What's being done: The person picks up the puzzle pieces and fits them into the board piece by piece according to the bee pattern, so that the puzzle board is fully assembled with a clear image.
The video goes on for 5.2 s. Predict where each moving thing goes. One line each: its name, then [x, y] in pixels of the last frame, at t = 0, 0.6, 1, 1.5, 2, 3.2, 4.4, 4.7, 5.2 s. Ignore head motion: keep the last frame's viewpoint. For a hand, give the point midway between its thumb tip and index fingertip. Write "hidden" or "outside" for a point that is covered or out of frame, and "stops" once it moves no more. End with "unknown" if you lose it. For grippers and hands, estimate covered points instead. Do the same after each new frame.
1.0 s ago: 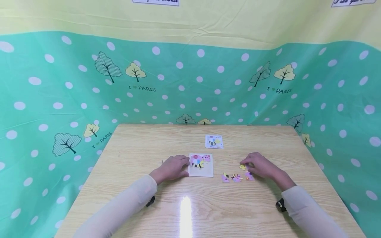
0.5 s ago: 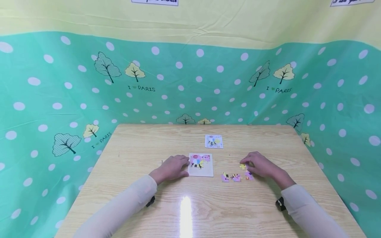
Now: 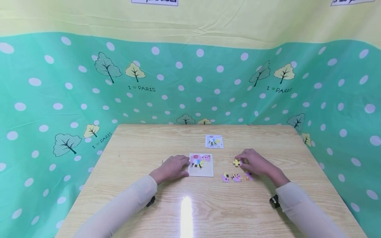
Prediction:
yellow bee-face puzzle piece: [236, 163] [222, 162] [212, 163] [206, 164] stops
right hand: [237, 164] [221, 163] [212, 164] [205, 164] [205, 166] [210, 165] [223, 179] stops

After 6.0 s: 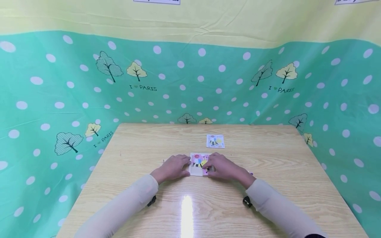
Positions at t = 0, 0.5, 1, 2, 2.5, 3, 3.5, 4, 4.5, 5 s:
pink puzzle piece with black bee stripe: [205, 171] [197, 171] stops
right hand: [203, 173] [194, 173] [191, 171] [192, 171] [203, 169] [217, 170] [231, 172] [236, 180] [236, 180] [232, 178]

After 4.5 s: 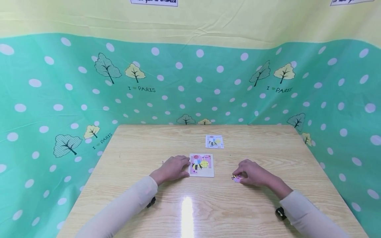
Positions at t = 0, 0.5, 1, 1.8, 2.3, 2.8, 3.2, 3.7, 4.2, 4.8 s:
pink puzzle piece with bee legs: [236, 178] [233, 176] [222, 174] [204, 172] [201, 172] stops
right hand: [236, 181] [232, 178] [221, 176] [203, 174] [198, 173] [198, 173] [198, 173] [198, 172] [207, 167] [226, 169]

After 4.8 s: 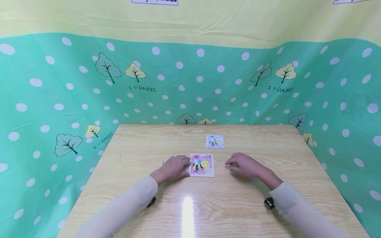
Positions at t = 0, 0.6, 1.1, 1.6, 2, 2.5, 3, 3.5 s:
pink corner puzzle piece with orange spot: [251, 174] [251, 174] [250, 177] [250, 177] [249, 176] [236, 171] [224, 170] [212, 171]
right hand: [226, 169] [244, 173] [247, 178] [247, 179] [246, 178] [233, 172] [221, 171] [209, 172]

